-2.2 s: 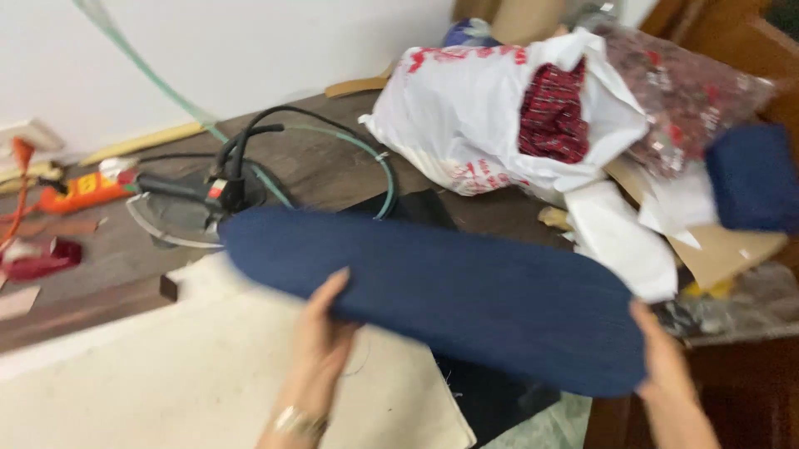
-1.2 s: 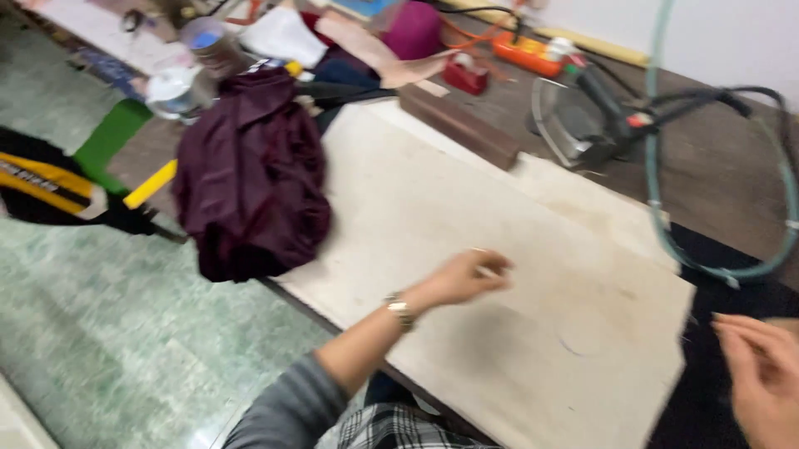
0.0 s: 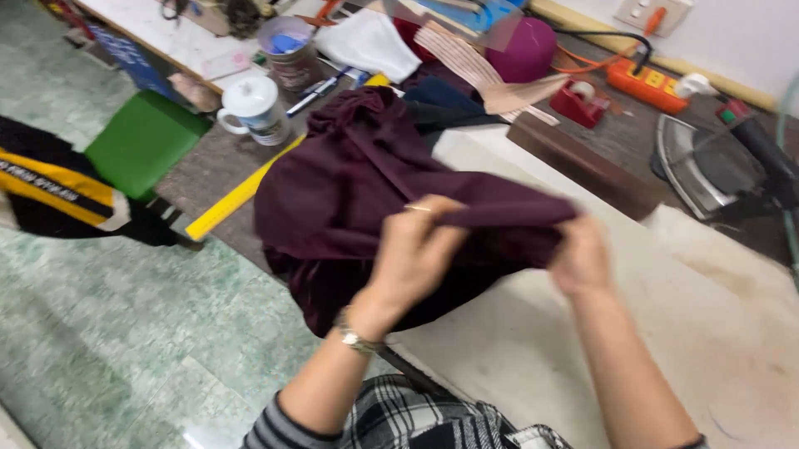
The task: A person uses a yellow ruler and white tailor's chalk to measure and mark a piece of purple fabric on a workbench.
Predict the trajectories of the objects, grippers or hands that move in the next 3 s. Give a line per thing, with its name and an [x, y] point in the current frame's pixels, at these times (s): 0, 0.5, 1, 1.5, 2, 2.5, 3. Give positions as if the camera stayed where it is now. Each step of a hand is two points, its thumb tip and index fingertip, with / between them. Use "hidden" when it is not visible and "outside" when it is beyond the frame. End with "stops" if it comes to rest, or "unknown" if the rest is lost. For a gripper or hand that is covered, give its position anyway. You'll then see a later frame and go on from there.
purple fabric garment with peach bow: [381, 212] [457, 224] [457, 224] [453, 226] [450, 223] [443, 220] [512, 226]
left hand: [456, 224]/[465, 212] [460, 243]/[464, 230] [442, 339]/[439, 334] [356, 301]/[364, 268] [378, 277]/[387, 272] [541, 294]/[556, 275] [404, 255]/[408, 250]
right hand: [528, 233]/[520, 211] [704, 342]/[706, 336] [513, 330]/[520, 291] [543, 327]/[535, 316] [554, 322]/[548, 306] [572, 286]/[566, 245] outside

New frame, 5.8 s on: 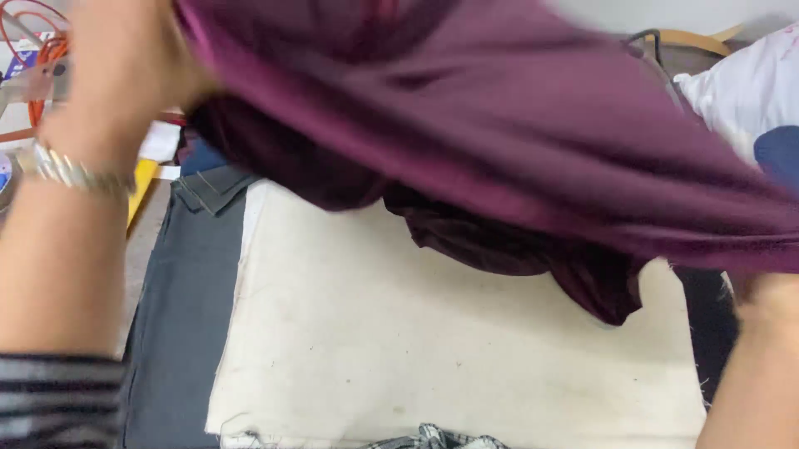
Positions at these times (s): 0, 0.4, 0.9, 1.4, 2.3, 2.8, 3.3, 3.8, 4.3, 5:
purple fabric garment with peach bow: [499, 131] [425, 200] [396, 262] [407, 269] [412, 226] [404, 232] [418, 239] [417, 238] [412, 238] [405, 248]
left hand: [259, 141]/[226, 63] [227, 238]/[265, 214] [173, 397]/[195, 374] [296, 263]/[272, 232] [219, 285]/[200, 279] [246, 315]/[235, 316] [212, 314]/[217, 297] [218, 310]/[233, 296] [236, 359]/[240, 338] [295, 363]/[302, 362]
right hand: [761, 213]/[765, 219] [628, 263]/[623, 236] [632, 371]/[609, 336] [536, 229]/[555, 209] [661, 270]/[662, 275] [629, 293]/[640, 298] [588, 342]/[587, 335] [569, 375]/[563, 364] [557, 381]/[552, 365] [553, 365]/[546, 369]

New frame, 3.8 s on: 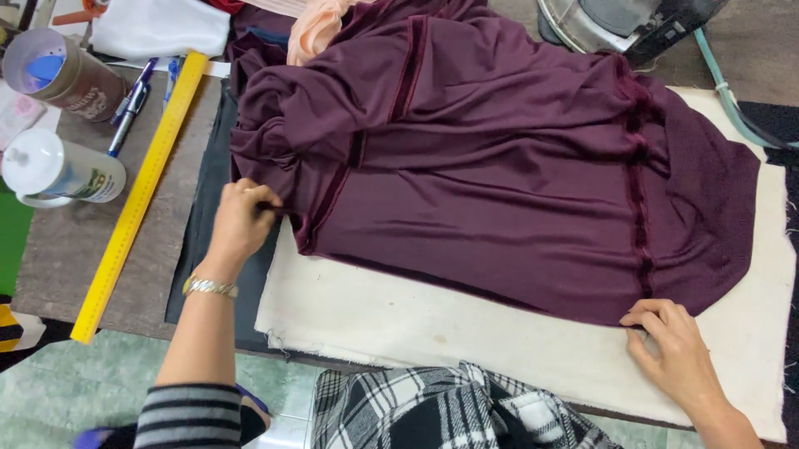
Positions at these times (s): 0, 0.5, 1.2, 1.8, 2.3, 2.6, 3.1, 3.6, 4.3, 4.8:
purple fabric garment with peach bow: [481, 162] [474, 163] [467, 170] [472, 163] [478, 164] [478, 164] [478, 164] [478, 164] [468, 167] [476, 172]
left hand: [261, 218]/[277, 205] [278, 268]/[282, 247] [335, 280]/[342, 280] [436, 237]/[452, 225] [496, 267]/[499, 222] [407, 243]/[383, 200] [451, 348]/[477, 316] [482, 279]/[496, 244] unknown
right hand: [630, 336]/[625, 324] [615, 339]/[613, 322] [616, 323]/[606, 325] [610, 236]/[592, 231] [532, 267]/[546, 230] [601, 274]/[630, 242] [527, 355]/[522, 317] [738, 291]/[754, 293] [716, 308]/[734, 311] [693, 286]/[732, 264]

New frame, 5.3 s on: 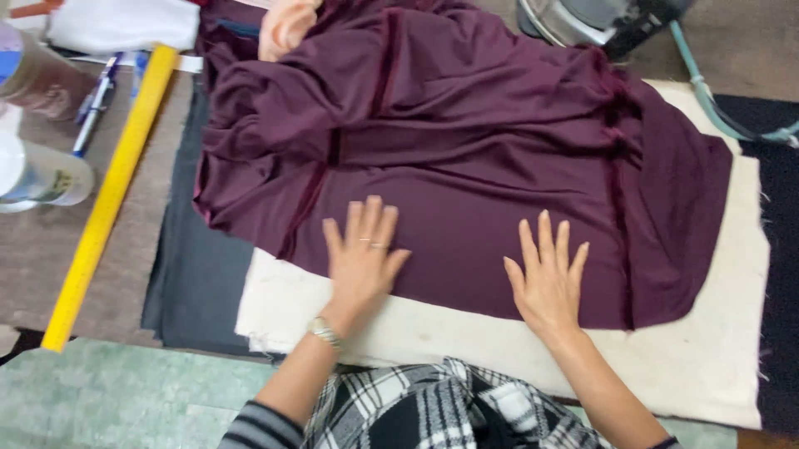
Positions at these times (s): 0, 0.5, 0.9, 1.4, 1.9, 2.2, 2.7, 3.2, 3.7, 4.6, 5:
purple fabric garment with peach bow: [456, 168] [456, 168] [446, 173] [443, 173] [449, 169] [449, 167] [17, 42] stops
left hand: [404, 254]/[393, 210] [261, 239]/[253, 255] [255, 247]/[246, 250] [292, 226]/[280, 211] [349, 229]/[356, 217] [348, 216]/[363, 192] [382, 262]/[375, 218] [404, 297]/[399, 253] [312, 321]/[282, 296] [86, 251]/[79, 236] [94, 249]/[92, 237]
right hand: [507, 261]/[522, 225] [507, 263]/[521, 228] [507, 263]/[521, 227] [506, 263]/[521, 226] [507, 263]/[522, 226] [508, 263]/[522, 226] [506, 265]/[521, 228] [507, 295]/[519, 251] [498, 257]/[489, 243] outside outside

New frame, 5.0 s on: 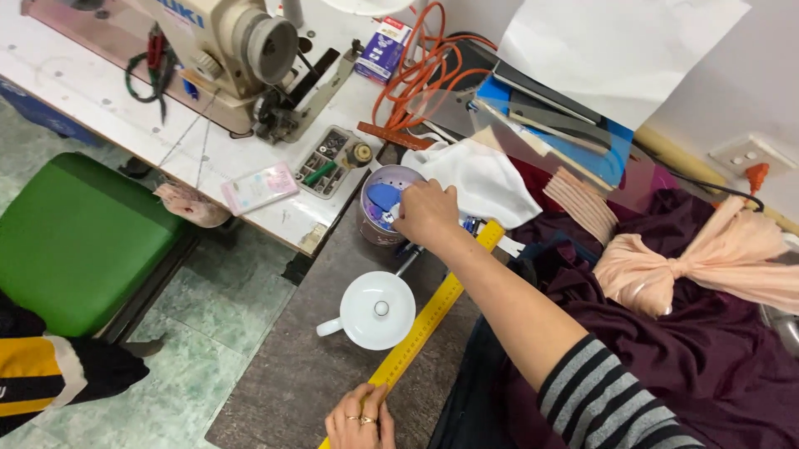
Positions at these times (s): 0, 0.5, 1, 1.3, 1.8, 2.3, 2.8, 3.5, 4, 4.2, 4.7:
yellow ruler: [409, 345] [409, 345] [409, 345] [409, 345] [408, 355] [413, 417] outside outside outside outside outside
white tailor's chalk: [393, 212] [393, 212] [400, 209] [414, 188] [536, 298] [785, 435] outside outside outside outside outside
left hand: [385, 403]/[385, 388] [384, 402]/[382, 383] [387, 403]/[386, 383] [388, 403]/[386, 383] [393, 401]/[378, 372] outside outside outside outside outside outside
right hand: [390, 224]/[404, 220] [402, 215]/[410, 208] [409, 215]/[409, 211] [420, 198]/[428, 197] [547, 303]/[547, 300] outside/[794, 446] outside outside outside outside outside

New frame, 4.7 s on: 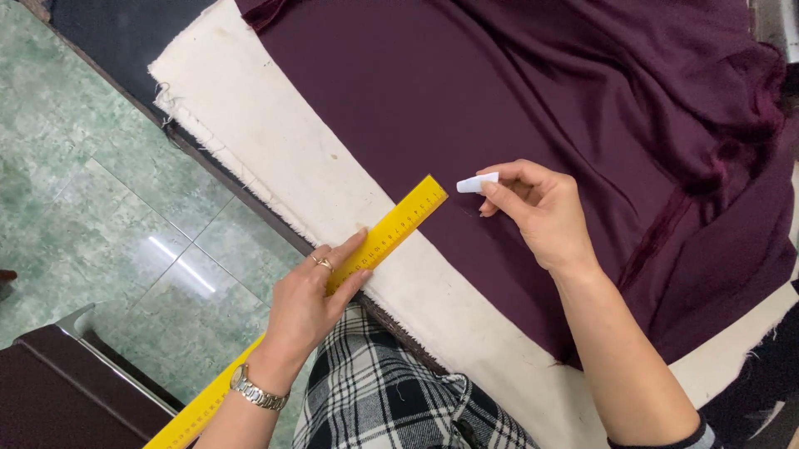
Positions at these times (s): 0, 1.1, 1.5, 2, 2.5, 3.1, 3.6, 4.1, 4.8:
yellow ruler: [293, 314] [285, 323] [259, 309] [248, 307] [249, 306] [228, 277] [216, 276] [213, 264] [186, 243]
white tailor's chalk: [477, 183] [443, 176] [474, 189] [438, 154] [427, 157] [432, 122] [414, 121] [427, 140] [404, 89]
left hand: [368, 274]/[365, 233] [364, 277]/[363, 238] [343, 257]/[339, 216] [339, 252]/[337, 212] [339, 252]/[338, 211] [318, 220]/[316, 179] [315, 217]/[314, 178] [309, 205]/[310, 166] [297, 187]/[297, 150]
right hand: [486, 186]/[479, 174] [451, 180]/[441, 170] [481, 188]/[474, 186] [449, 157]/[438, 149] [439, 157]/[430, 151] [441, 144]/[424, 117] [421, 121]/[410, 112] [428, 138]/[425, 136] [411, 92]/[405, 83]

